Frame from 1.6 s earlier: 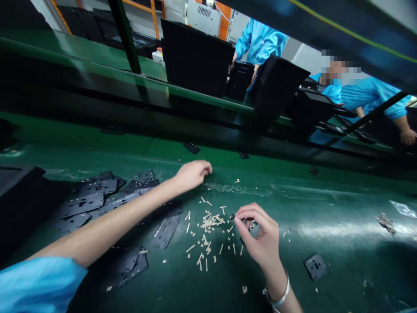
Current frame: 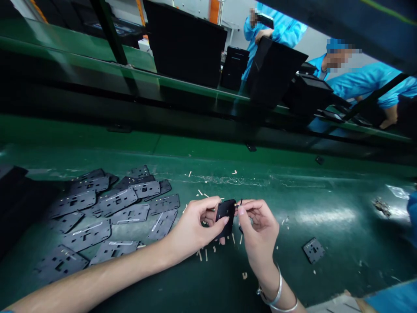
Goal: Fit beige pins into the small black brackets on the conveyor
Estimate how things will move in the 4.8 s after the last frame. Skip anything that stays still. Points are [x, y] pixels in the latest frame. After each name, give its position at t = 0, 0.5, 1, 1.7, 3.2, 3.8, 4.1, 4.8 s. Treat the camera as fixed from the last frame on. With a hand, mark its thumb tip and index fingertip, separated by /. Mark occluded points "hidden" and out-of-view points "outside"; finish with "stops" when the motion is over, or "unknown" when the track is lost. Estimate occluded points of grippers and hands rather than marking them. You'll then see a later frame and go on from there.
small black bracket: [225, 217] [223, 216] [223, 216] [223, 214] [216, 209] [216, 142] stops
left hand: [232, 220]/[228, 223] [232, 220]/[225, 226] [231, 221]/[226, 226] [234, 217]/[228, 215] [217, 210]/[221, 199] [214, 152]/[208, 135] [210, 165]/[209, 159] [205, 195]/[209, 200]
right hand: [240, 207]/[240, 211] [238, 208]/[238, 212] [238, 207]/[238, 210] [242, 202]/[238, 202] [232, 215]/[235, 218] [240, 200]/[238, 206] [230, 208]/[226, 210] [212, 215]/[210, 216]

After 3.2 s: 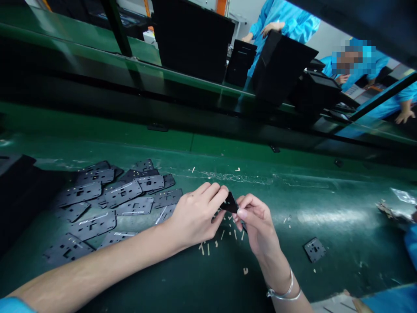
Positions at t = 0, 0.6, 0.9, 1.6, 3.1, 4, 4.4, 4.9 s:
small black bracket: [229, 203] [219, 139] [266, 146] stops
left hand: [221, 206]/[226, 195] [219, 149]/[213, 131] [215, 161]/[214, 155] [208, 190]/[213, 196] [221, 194]/[226, 202] [225, 197]/[225, 202] [222, 199]/[223, 207] [222, 200]/[223, 209]
right hand: [238, 211]/[240, 214] [243, 197]/[241, 203] [232, 205]/[229, 206] [215, 211]/[213, 212] [227, 202]/[221, 198] [228, 198]/[225, 200] [227, 200]/[226, 202] [227, 201]/[224, 204]

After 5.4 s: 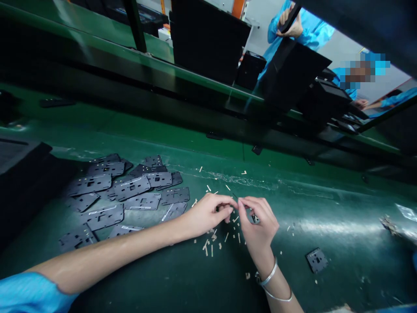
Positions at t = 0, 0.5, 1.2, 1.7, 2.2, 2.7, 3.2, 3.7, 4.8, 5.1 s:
small black bracket: [214, 136] [214, 136] [214, 136] [214, 136] [239, 135] [249, 214] [242, 215] [242, 215] [243, 216] [239, 207]
thin beige and black pin: [237, 203] [234, 202] [236, 201] [254, 195] [248, 195] [250, 203] [248, 203] [246, 202] [247, 203] hidden
left hand: [231, 210]/[240, 214] [233, 207]/[233, 215] [233, 204]/[235, 212] [232, 163]/[236, 163] [237, 140]/[235, 139] [243, 211]/[235, 207] [239, 218]/[230, 218] [238, 218]/[233, 219] [244, 217]/[237, 213] [241, 220]/[240, 195]
right hand: [243, 204]/[239, 202] [236, 204]/[235, 202] [238, 206]/[238, 206] [252, 198]/[253, 201] [249, 199]/[249, 202] [249, 204]/[249, 207] [246, 207]/[247, 209] [246, 207]/[246, 208] [247, 206]/[247, 207] [244, 208]/[246, 210]

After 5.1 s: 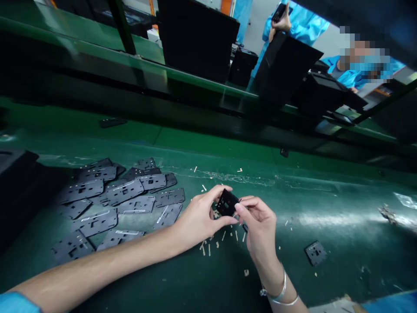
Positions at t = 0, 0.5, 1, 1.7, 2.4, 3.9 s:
small black bracket: [227, 203] [223, 203] [226, 206] [219, 143] [240, 148] [240, 148]
left hand: [236, 217]/[234, 192] [232, 215]/[239, 189] [226, 208]/[239, 192] [216, 147]/[214, 126] [230, 220]/[235, 227] [228, 196]/[227, 203]
right hand: [237, 204]/[240, 207] [234, 209]/[239, 211] [233, 212]/[237, 213] [252, 205]/[248, 209] [251, 205]/[248, 206] [237, 198]/[231, 197]

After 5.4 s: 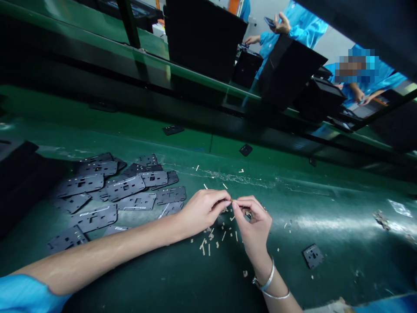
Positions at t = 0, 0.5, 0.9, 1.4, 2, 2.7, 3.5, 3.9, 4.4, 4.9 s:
small black bracket: [173, 130] [173, 130] [173, 130] [173, 130] [173, 130] [216, 142] [243, 211] [241, 213] [237, 211] [234, 210]
thin beige and black pin: [232, 201] [232, 200] [232, 201] [231, 198] [233, 200] [241, 197] [242, 202] stops
left hand: [229, 202]/[232, 208] [228, 202]/[232, 209] [226, 199]/[227, 210] [230, 200]/[231, 211] [230, 203]/[230, 212] [214, 147]/[214, 151] [233, 213]/[226, 214] [233, 213]/[225, 214] [232, 214]/[227, 216] [231, 213]/[230, 217]
right hand: [236, 204]/[233, 206] [236, 206]/[233, 209] [237, 203]/[235, 205] [235, 208]/[231, 203] [236, 202]/[237, 205] [241, 200]/[243, 202] [240, 205]/[242, 210] [242, 205]/[243, 210] [240, 205]/[243, 208] [240, 204]/[242, 206]

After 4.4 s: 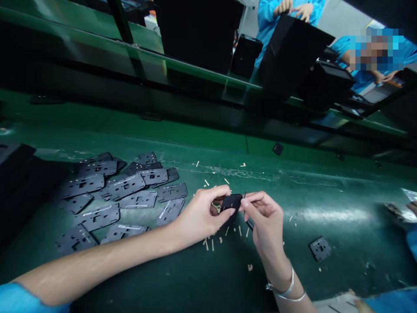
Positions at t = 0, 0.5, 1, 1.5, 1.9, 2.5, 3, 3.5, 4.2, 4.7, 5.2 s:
small black bracket: [231, 208] [229, 207] [234, 210] [238, 201] [234, 203] [237, 200] [220, 138] [217, 136] stops
thin beige and black pin: hidden hidden hidden hidden hidden hidden hidden [253, 200] [240, 198] [234, 197] [232, 195]
left hand: [233, 209]/[228, 211] [233, 208]/[232, 212] [237, 208]/[231, 207] [240, 217]/[241, 186] [236, 210]/[242, 188] [224, 196]/[242, 184] [217, 141]/[221, 120] [226, 185]/[236, 178] [236, 201]/[236, 204] [233, 197]/[231, 208] [226, 196]/[229, 201]
right hand: [242, 200]/[245, 202] [241, 198]/[244, 201] [246, 198]/[244, 198] [243, 203]/[245, 206] [241, 209]/[245, 211] [239, 201]/[242, 204] [260, 200]/[253, 203] [255, 197]/[255, 202] [241, 197]/[241, 201] [237, 196]/[237, 198] [237, 199]/[230, 197]

